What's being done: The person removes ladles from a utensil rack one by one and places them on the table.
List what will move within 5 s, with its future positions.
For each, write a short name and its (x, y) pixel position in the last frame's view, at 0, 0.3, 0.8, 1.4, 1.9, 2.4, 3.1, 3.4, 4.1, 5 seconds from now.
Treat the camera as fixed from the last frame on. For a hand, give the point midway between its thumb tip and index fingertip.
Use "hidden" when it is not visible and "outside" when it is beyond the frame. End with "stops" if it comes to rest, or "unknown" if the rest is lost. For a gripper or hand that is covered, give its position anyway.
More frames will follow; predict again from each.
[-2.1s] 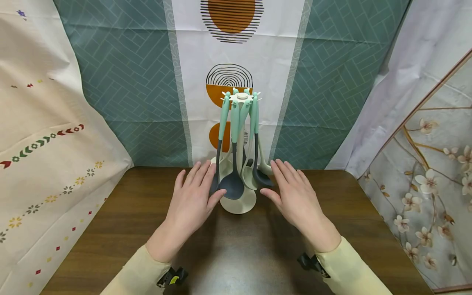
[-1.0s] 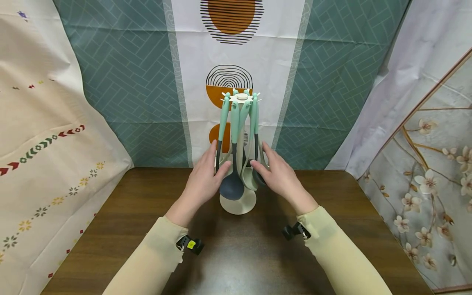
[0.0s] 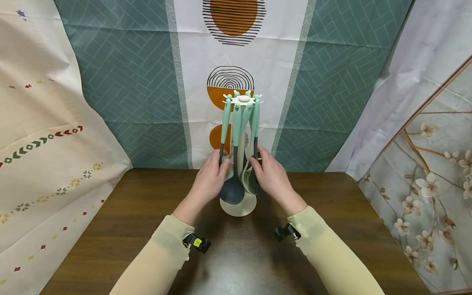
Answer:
white utensil rack with hanging ladles: (241, 157) (242, 157) (242, 157) (245, 163) (251, 168) stops
dark gray ladle with mint handle: (222, 148) (223, 149) (223, 150) (227, 156) (232, 160) stops
left hand: (226, 158) (226, 158) (226, 160) (230, 163) (235, 169) (233, 169) (229, 172) stops
right hand: (249, 152) (248, 157) (247, 158) (250, 166) (256, 173) (259, 173) (265, 169) (264, 171) stops

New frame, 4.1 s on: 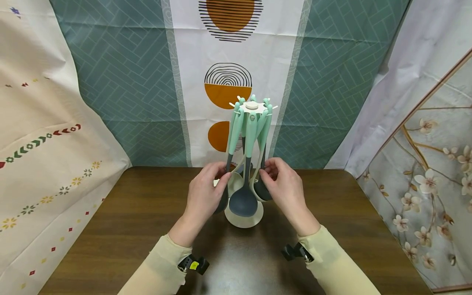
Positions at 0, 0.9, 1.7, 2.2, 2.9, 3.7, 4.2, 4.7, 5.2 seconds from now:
dark gray ladle with mint handle: (229, 158) (229, 159) (226, 158) (216, 157) (202, 158) (179, 167) (170, 173) (161, 177) (151, 184)
left hand: (228, 172) (227, 173) (224, 173) (214, 172) (201, 172) (177, 179) (168, 184) (159, 189) (148, 194)

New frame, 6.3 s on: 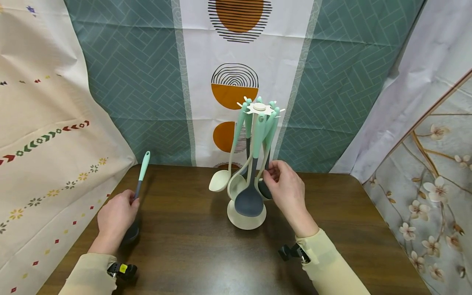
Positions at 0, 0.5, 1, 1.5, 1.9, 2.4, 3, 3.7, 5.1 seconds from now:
dark gray ladle with mint handle: (137, 193) (131, 197) (126, 201) (120, 204) (119, 207) stops
left hand: (133, 201) (125, 202) (120, 205) (113, 208) (112, 211) (110, 211) (109, 211) (109, 212) (133, 187)

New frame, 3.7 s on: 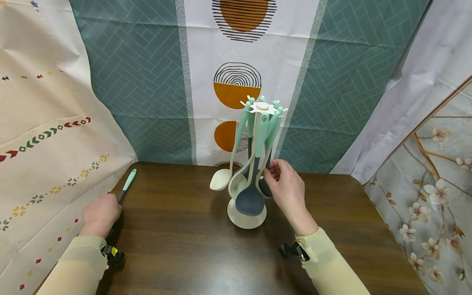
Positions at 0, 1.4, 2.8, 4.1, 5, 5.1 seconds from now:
left hand: (110, 209) (134, 184) (181, 175) (221, 171) (231, 167) (232, 166)

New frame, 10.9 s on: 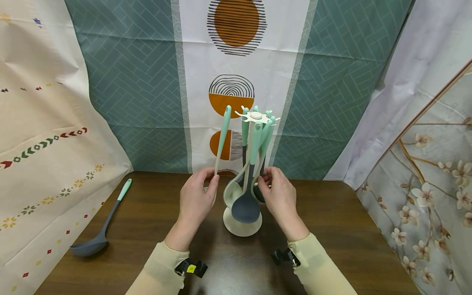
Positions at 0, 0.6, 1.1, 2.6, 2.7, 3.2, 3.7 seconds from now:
cream ladle with mint handle: (218, 157) (214, 161) (211, 165) (186, 177) (183, 178) (172, 184) (161, 188)
left hand: (215, 176) (212, 179) (208, 181) (182, 189) (179, 190) (167, 195) (156, 199)

